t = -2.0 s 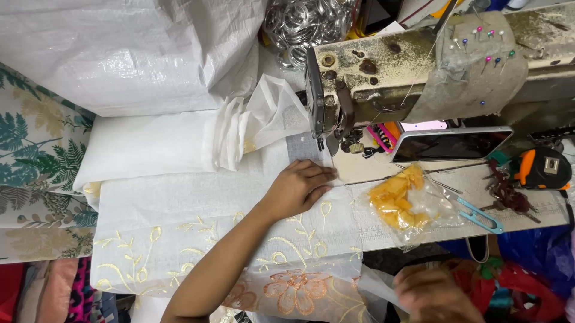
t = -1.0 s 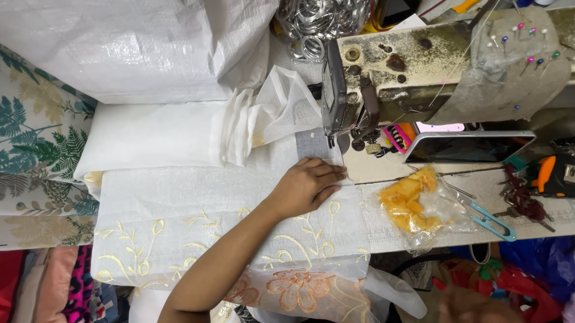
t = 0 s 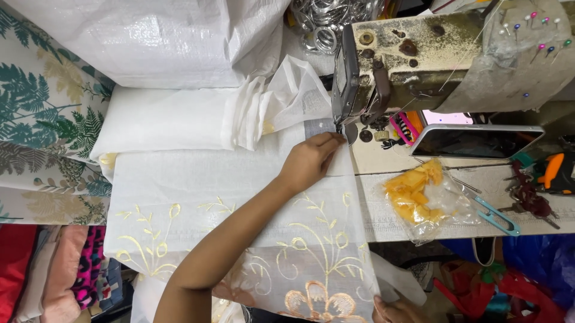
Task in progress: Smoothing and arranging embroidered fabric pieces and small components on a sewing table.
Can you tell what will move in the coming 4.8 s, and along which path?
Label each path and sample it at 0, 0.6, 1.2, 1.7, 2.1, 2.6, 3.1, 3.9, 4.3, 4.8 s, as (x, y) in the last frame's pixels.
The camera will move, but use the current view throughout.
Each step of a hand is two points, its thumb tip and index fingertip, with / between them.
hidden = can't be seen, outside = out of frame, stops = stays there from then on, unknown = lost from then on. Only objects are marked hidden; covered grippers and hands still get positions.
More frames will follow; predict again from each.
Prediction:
sheer white embroidered fabric: (229, 202) (233, 203) (234, 204) (228, 207) (225, 206) (226, 201) (225, 196) (223, 190) (223, 184) (221, 176)
left hand: (331, 151)/(345, 141) (354, 180)/(358, 185) (375, 281)/(377, 280) (369, 298)/(372, 292) (339, 183)/(347, 187) (337, 215)/(355, 191) (320, 224)/(345, 193) (319, 218)/(343, 181) (318, 209)/(342, 172) (319, 194)/(340, 160)
right hand: (377, 302)/(381, 305) (377, 319)/(377, 306) (372, 308)/(369, 306) (369, 277)/(352, 259) (374, 266)/(356, 260) (368, 264)/(356, 250) (363, 293)/(344, 252) (359, 280)/(343, 247) (359, 265)/(341, 233) (358, 226)/(339, 216)

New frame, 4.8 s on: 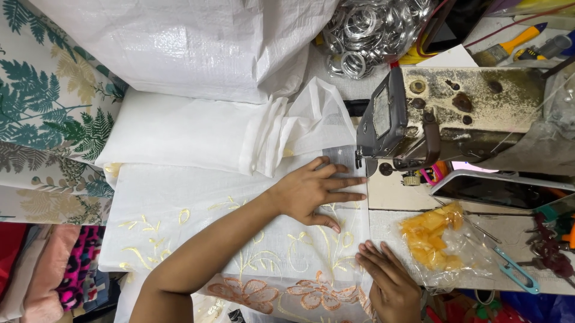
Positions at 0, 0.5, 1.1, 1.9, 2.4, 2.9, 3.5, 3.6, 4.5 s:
sheer white embroidered fabric: (237, 199) (236, 194) (264, 210) (270, 209) (271, 215) (277, 215) stops
left hand: (340, 231)/(365, 197) (340, 211)/(351, 182) (342, 182)/(351, 153) (341, 161)/(352, 136) (335, 143)/(342, 110) stops
right hand: (377, 268)/(358, 255) (373, 250)/(356, 236) (369, 231)/(352, 216) (365, 207)/(350, 197) (363, 209)/(350, 193) (411, 300)/(398, 295) (464, 275)/(467, 277) (461, 275)/(471, 268) (453, 283)/(447, 262)

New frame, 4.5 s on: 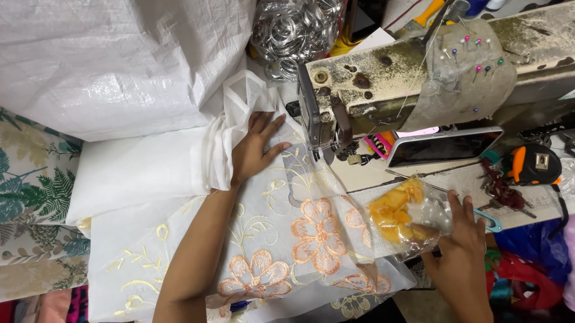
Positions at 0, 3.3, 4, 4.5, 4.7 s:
yellow fruit slice: hidden (505, 317) (502, 294) (497, 291) (497, 290)
right hand: (428, 246)/(416, 228) (532, 313)/(542, 304) outside/(516, 291) outside/(513, 287) outside/(508, 284)

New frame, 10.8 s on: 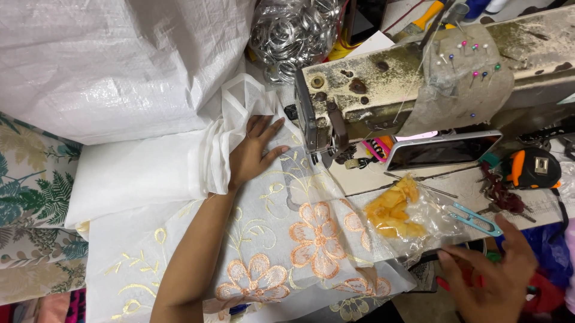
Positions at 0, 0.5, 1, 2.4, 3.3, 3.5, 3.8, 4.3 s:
yellow fruit slice: hidden hidden hidden (476, 207) (464, 201) stops
right hand: (443, 254)/(449, 245) (419, 232)/(421, 220) (410, 228)/(412, 220) (494, 219)/(492, 221) (479, 208)/(482, 208) stops

